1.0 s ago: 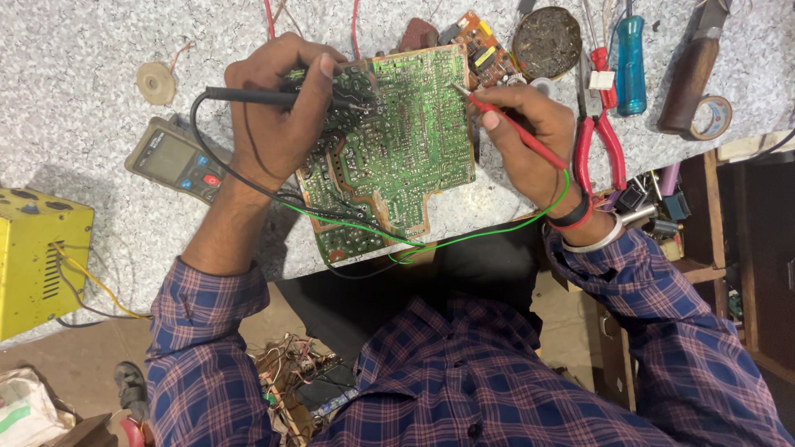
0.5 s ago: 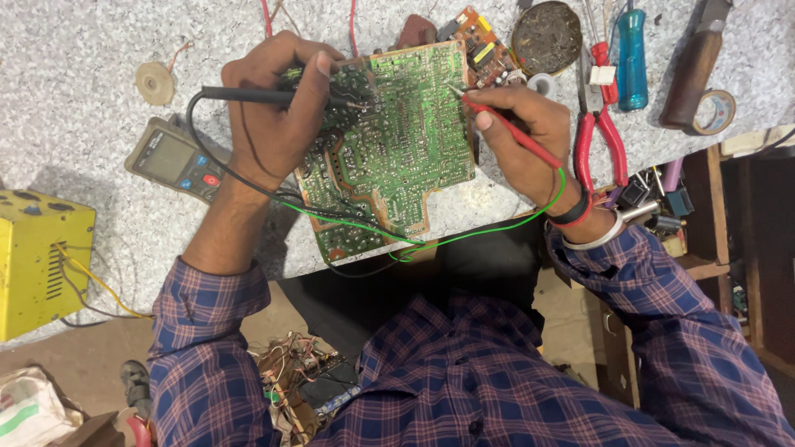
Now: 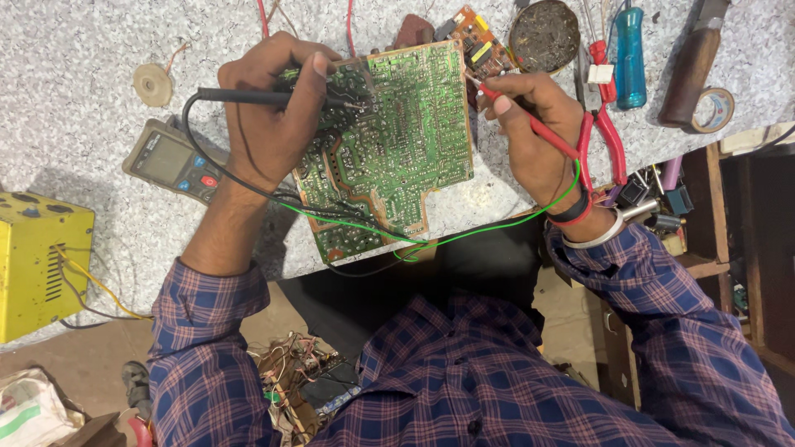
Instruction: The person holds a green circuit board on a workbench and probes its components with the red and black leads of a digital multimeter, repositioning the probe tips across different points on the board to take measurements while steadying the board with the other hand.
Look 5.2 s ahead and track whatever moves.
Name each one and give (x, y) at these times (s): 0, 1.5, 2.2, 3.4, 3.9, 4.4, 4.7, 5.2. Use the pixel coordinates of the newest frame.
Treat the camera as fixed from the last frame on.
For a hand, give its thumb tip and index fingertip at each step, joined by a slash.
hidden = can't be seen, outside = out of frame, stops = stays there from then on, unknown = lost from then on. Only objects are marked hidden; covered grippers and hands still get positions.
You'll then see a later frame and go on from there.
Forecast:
red multimeter probe: (528, 119) (509, 133) (511, 134) (503, 118) stops
black multimeter probe: (275, 98) (280, 96) (284, 94) (284, 76) stops
left hand: (320, 56)/(329, 65) (322, 55)/(329, 65) (324, 53)/(329, 60) (328, 39)/(331, 49) (327, 38)/(330, 48) (325, 38)/(330, 46) (321, 41)/(329, 46) (318, 41)/(326, 47)
right hand: (499, 101)/(493, 87) (475, 119)/(471, 104) (478, 120)/(473, 109) (473, 109)/(465, 96) (472, 108)/(464, 95) stops

